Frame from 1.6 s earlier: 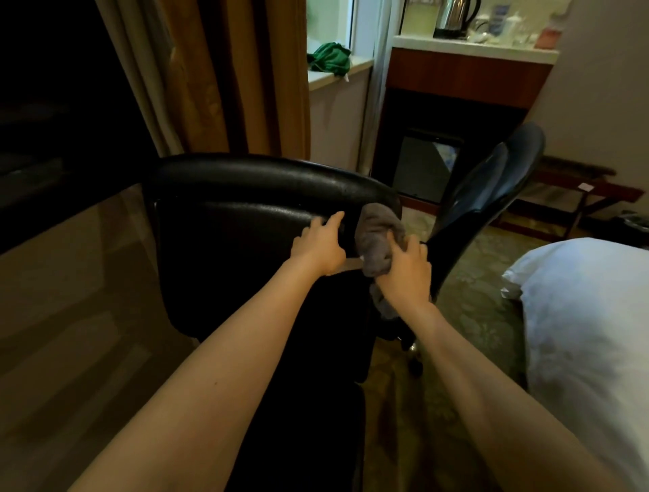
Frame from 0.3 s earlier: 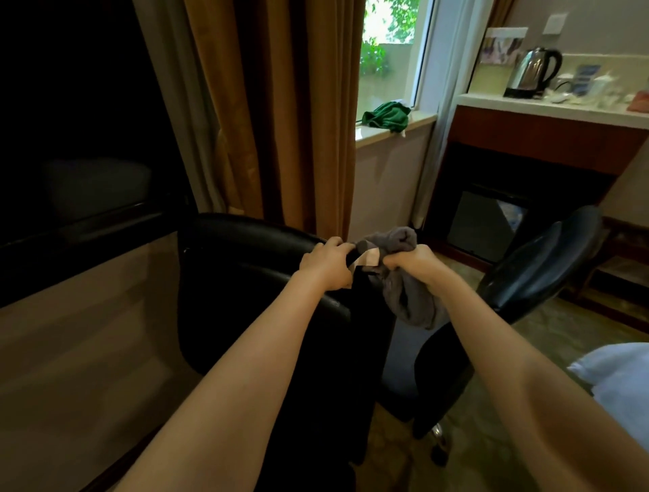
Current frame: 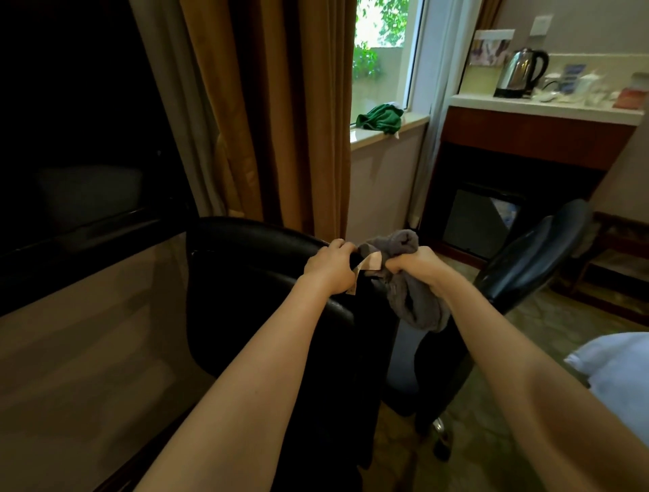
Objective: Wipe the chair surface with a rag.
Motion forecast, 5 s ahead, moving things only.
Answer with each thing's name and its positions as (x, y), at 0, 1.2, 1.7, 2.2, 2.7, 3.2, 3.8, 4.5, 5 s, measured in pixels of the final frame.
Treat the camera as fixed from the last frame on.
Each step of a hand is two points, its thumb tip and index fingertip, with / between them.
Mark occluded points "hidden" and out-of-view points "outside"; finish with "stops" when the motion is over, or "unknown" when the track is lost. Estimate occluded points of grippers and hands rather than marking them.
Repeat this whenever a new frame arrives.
gray rag with white tag: (408, 277) (515, 431) (494, 402) (498, 389) (493, 439) (562, 441) (528, 470) outside hidden
black leather office chair: (286, 345) (351, 480) outside outside outside outside outside outside outside
left hand: (349, 269)/(354, 244) (449, 351)/(449, 341) (457, 352)/(442, 323) (474, 386)/(422, 338) outside outside/(475, 490) outside unknown
right hand: (389, 269)/(392, 267) (487, 406)/(492, 404) (476, 379)/(483, 378) (486, 363)/(503, 375) (491, 438)/(490, 440) (560, 438)/(561, 438) (487, 489)/(494, 480) outside unknown

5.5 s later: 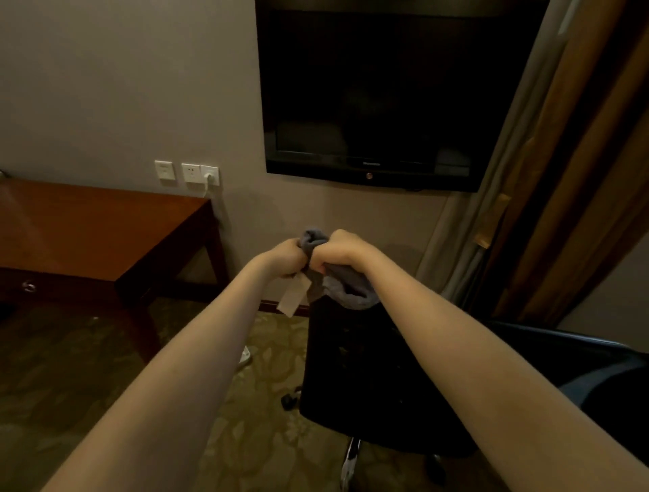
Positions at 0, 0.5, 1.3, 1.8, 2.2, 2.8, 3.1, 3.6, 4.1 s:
gray rag with white tag: (339, 276) (388, 286) (478, 308) (501, 321) (517, 314) (574, 302) (559, 328) (463, 390) (481, 363)
black leather office chair: (390, 365) (409, 372) (475, 388) (508, 404) (519, 405) (535, 425) (532, 434) (520, 420) (518, 419)
left hand: (306, 256)/(311, 263) (328, 257)/(335, 247) (391, 306)/(385, 308) (455, 338)/(444, 333) (482, 338)/(473, 332) (488, 331)/(477, 346) (482, 332)/(484, 352) (468, 320)/(461, 327) (461, 321)/(454, 328)
right hand: (317, 268)/(326, 265) (367, 277)/(376, 271) (457, 300)/(464, 298) (479, 313)/(489, 308) (492, 308)/(502, 310) (569, 311)/(584, 289) (547, 351)/(566, 329) (462, 389)/(445, 367) (469, 367)/(472, 350)

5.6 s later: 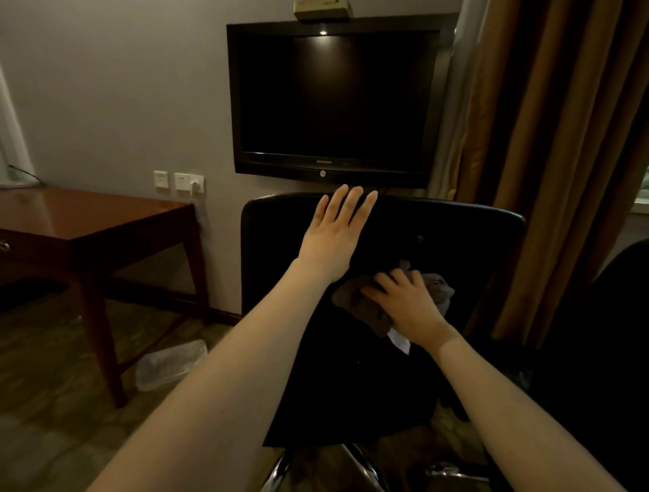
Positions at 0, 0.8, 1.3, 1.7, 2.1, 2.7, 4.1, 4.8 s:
gray rag with white tag: (385, 300) (381, 337) (406, 262) (418, 268) (403, 206) (451, 242) (305, 343) (296, 386)
black leather office chair: (360, 320) (365, 312) (363, 316) (364, 323) (368, 318) (372, 318) (348, 300) (339, 295)
left hand: (348, 240)/(370, 183) (369, 241)/(368, 183) (351, 241)/(363, 183) (352, 239)/(362, 184) (352, 241)/(360, 189) (355, 241)/(353, 196) (240, 295)/(237, 280) (237, 310)/(232, 300)
right hand: (381, 304)/(363, 285) (382, 355)/(365, 326) (408, 262)/(414, 239) (411, 271)/(419, 246) (402, 223)/(419, 197) (438, 255)/(461, 237) (302, 346)/(289, 321) (293, 394)/(281, 371)

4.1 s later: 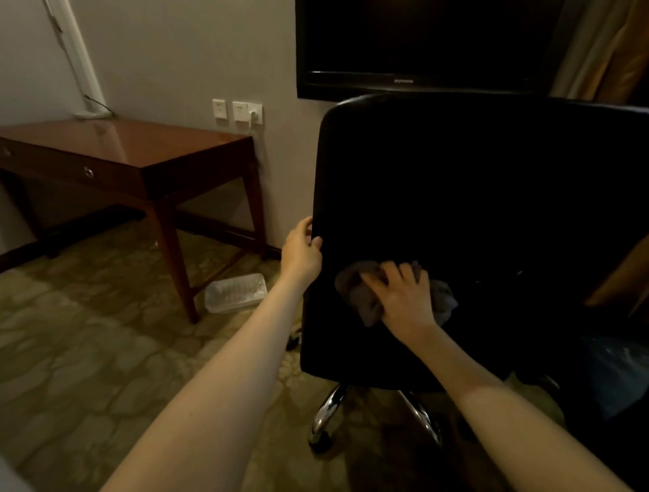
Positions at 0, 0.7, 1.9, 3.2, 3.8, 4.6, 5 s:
gray rag with white tag: (385, 292) (368, 334) (456, 310) (553, 262) (546, 303) (560, 328) (595, 293)
black leather office chair: (446, 249) (436, 242) (426, 231) (459, 230) (448, 239) (456, 239) (455, 244)
left hand: (318, 234)/(313, 216) (312, 249)/(306, 238) (401, 303)/(397, 301) (501, 250)/(492, 257) (507, 260)/(503, 255) (546, 271)/(546, 239) (542, 271)/(547, 238)
right hand: (381, 294)/(369, 267) (364, 341)/(352, 317) (458, 302)/(457, 285) (539, 276)/(566, 254) (566, 308)/(568, 297) (574, 323)/(579, 322) (598, 283)/(604, 283)

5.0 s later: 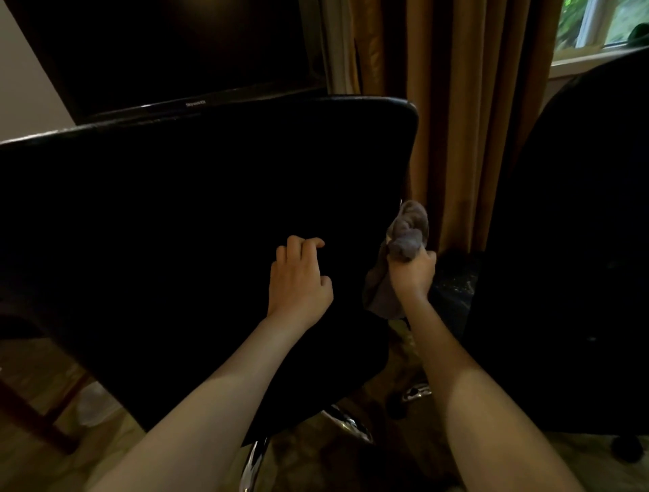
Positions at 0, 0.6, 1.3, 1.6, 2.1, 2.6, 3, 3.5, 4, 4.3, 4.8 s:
gray rag with white tag: (398, 259) (413, 230) (420, 207) (452, 144) (416, 151) (411, 167) (609, 100) outside outside outside outside
black leather office chair: (243, 269) (232, 276) (238, 306) (231, 302) (213, 317) (204, 322) (243, 296) stops
black leather office chair: (573, 264) (573, 264) (573, 264) (573, 264) (573, 264) (573, 264) (573, 264) outside outside outside outside
left hand: (322, 268)/(318, 233) (324, 272)/(322, 235) (303, 122)/(308, 68) (273, 107)/(268, 89) (182, 123)/(197, 100) (191, 151)/(198, 80) (430, 94)/(448, 56) (587, 75)/(623, 26) (637, 30)/(615, 63) outside/(637, 49) outside/(630, 56)
right hand: (393, 249)/(402, 246) (410, 224)/(422, 215) (410, 194)/(427, 180) (441, 124)/(466, 110) (405, 132)/(409, 124) (404, 140)/(414, 133) (593, 89)/(615, 72) outside outside outside outside

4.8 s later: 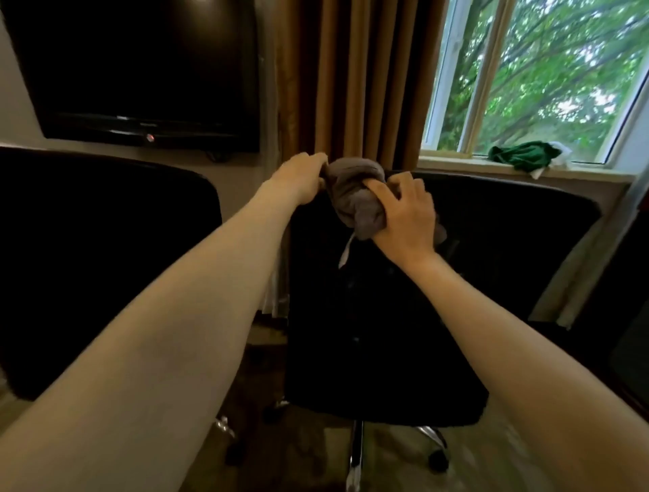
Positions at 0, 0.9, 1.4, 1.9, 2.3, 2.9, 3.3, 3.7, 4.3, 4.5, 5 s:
gray rag with white tag: (363, 199) (372, 246) (360, 309) (427, 281) (431, 299) (438, 278) (482, 215) (460, 263) (551, 236) (508, 276) (540, 265)
black leather office chair: (416, 294) (420, 283) (409, 283) (414, 283) (414, 292) (422, 303) (439, 305) (428, 292) stops
left hand: (322, 178)/(324, 172) (330, 187)/(353, 159) (353, 208)/(348, 161) (376, 282)/(387, 245) (396, 271)/(409, 227) (402, 245)/(398, 214) (439, 208)/(446, 180) (429, 263)/(435, 239) (531, 241)/(551, 196) (498, 269)/(515, 242) (517, 266)/(516, 256)
right hand: (366, 209)/(372, 182) (361, 243)/(354, 225) (351, 318)/(341, 302) (416, 275)/(414, 261) (430, 308)/(431, 281) (428, 291)/(426, 258) (470, 214)/(473, 189) (447, 264)/(442, 239) (538, 236)/(555, 207) (495, 289)/(505, 259) (533, 269)/(542, 246)

